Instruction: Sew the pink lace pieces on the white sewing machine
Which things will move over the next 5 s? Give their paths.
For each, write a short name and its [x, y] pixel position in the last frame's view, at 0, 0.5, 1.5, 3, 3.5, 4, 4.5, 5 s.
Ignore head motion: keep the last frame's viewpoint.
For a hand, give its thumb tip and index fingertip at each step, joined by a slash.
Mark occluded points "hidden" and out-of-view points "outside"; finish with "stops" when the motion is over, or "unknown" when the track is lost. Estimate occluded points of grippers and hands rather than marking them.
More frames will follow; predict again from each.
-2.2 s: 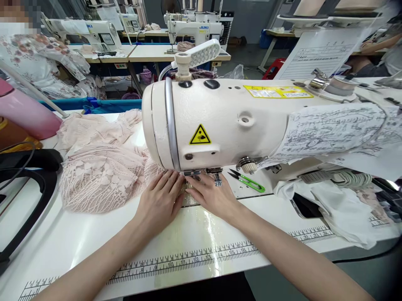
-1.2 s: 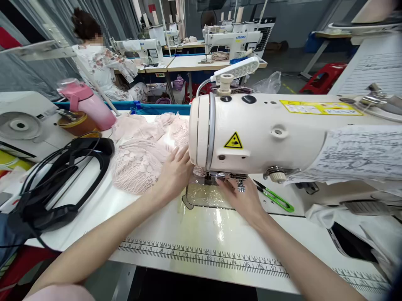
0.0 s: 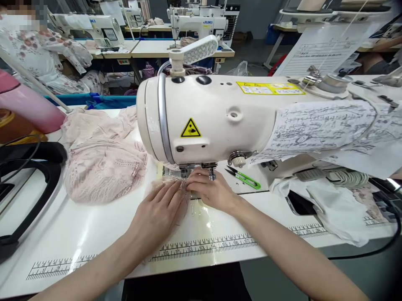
pink lace piece: [175, 201] [173, 186] [175, 183] stops
left hand: [179, 203]/[184, 189] [180, 187]/[185, 174] [179, 185]/[184, 173] [165, 182]/[174, 188] [173, 187]/[185, 179] [167, 187]/[183, 177] [171, 188]/[185, 176] [176, 187]/[185, 176]
right hand: [200, 183]/[188, 190] [197, 180]/[185, 180] [197, 178]/[186, 178] [194, 188]/[185, 190] [190, 185]/[184, 190] [186, 185]/[180, 192] [191, 184]/[185, 189] [191, 183]/[186, 184]

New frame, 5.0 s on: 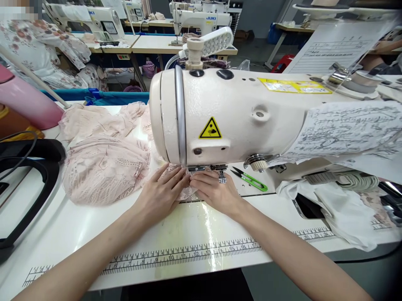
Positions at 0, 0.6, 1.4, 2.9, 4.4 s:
pink lace piece: [179, 184] [179, 182] [173, 179] [170, 174] [171, 177]
left hand: [181, 189]/[190, 177] [183, 186]/[189, 173] [177, 188]/[186, 175] [184, 188]/[188, 174] [177, 186]/[182, 184]

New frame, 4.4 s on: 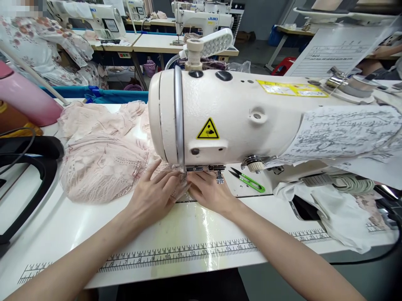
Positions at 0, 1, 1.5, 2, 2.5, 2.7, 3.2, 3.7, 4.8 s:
pink lace piece: [170, 176] [171, 180] [173, 184] [173, 186] [171, 183] [171, 182] [169, 179] [170, 177] [164, 171]
left hand: [175, 186]/[180, 183] [180, 200]/[188, 188] [179, 202]/[190, 179] [172, 198]/[188, 178] [181, 198]/[190, 178] [182, 197]/[190, 178] [181, 196]/[191, 176] [179, 190]/[190, 178] [174, 180]/[179, 179]
right hand: [193, 183]/[188, 183] [188, 203]/[187, 204] [187, 200]/[183, 205] [182, 200]/[181, 204] [192, 193]/[187, 199] [191, 192]/[188, 197] [194, 186]/[194, 188] [196, 183]/[193, 184] [192, 182]/[188, 187]

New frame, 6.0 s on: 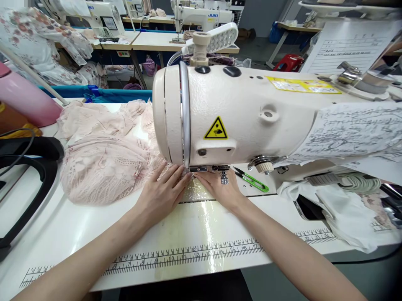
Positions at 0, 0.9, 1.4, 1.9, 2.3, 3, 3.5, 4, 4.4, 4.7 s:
pink lace piece: [104, 170] [104, 170] [104, 170] [104, 170] [104, 170] [103, 163] [96, 173] [141, 199] [183, 224] [181, 220]
left hand: [184, 185]/[190, 175] [185, 186]/[191, 174] [185, 184]/[189, 172] [185, 184]/[189, 171] [185, 184]/[188, 171] [128, 173]/[123, 178] [46, 160]/[55, 154] unknown
right hand: [196, 173]/[195, 170] [193, 185]/[190, 177] [192, 184]/[190, 175] [192, 182]/[191, 171] [198, 176]/[197, 174] [200, 175]/[198, 173] [200, 174]/[199, 172] [201, 173]/[200, 174] [206, 175]/[199, 175] [198, 181]/[193, 174]

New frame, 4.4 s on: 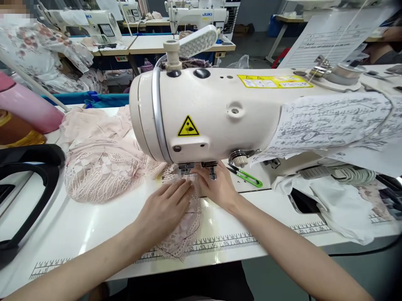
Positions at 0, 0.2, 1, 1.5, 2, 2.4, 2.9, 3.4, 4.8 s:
pink lace piece: [176, 219] [175, 215] [168, 208] [170, 207] [168, 202] [169, 202] [169, 202] [169, 203] [170, 192]
left hand: [187, 200]/[194, 188] [184, 197]/[188, 179] [169, 179]/[172, 171] [183, 193]/[187, 176] [180, 188]/[187, 173] [180, 190]/[187, 175] [180, 190]/[187, 174] [180, 191]/[187, 174] [162, 213]/[161, 209]
right hand: [200, 173]/[193, 173] [192, 179]/[188, 172] [199, 177]/[191, 177] [199, 179]/[186, 173] [200, 178]/[189, 169] [201, 179]/[189, 170] [201, 179]/[189, 170] [199, 179]/[188, 170] [190, 197]/[188, 195]

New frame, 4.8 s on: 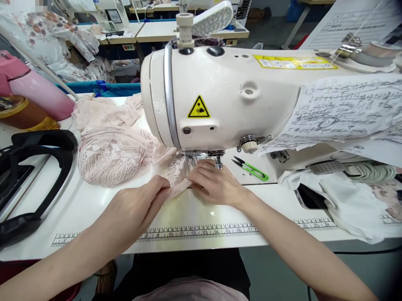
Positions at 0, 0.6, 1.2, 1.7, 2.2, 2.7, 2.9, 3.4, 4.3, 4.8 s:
pink lace piece: [176, 177] [176, 176] [178, 178] [178, 175] [177, 172] [177, 172] [177, 171] stops
left hand: [168, 197]/[167, 194] [183, 192]/[170, 202] [183, 193]/[182, 190] [181, 183]/[183, 187] [186, 188]/[189, 168] [187, 187]/[192, 168] [188, 186]/[192, 168] [188, 183]/[193, 167] [177, 179]/[188, 166] [181, 179]/[187, 165]
right hand: [195, 185]/[192, 183] [193, 181]/[190, 183] [195, 184]/[192, 187] [192, 185]/[190, 187] [193, 184]/[187, 184] [195, 181]/[190, 179] [197, 177]/[191, 176] [198, 176]/[192, 174] [191, 177]/[185, 179] [196, 172]/[190, 175]

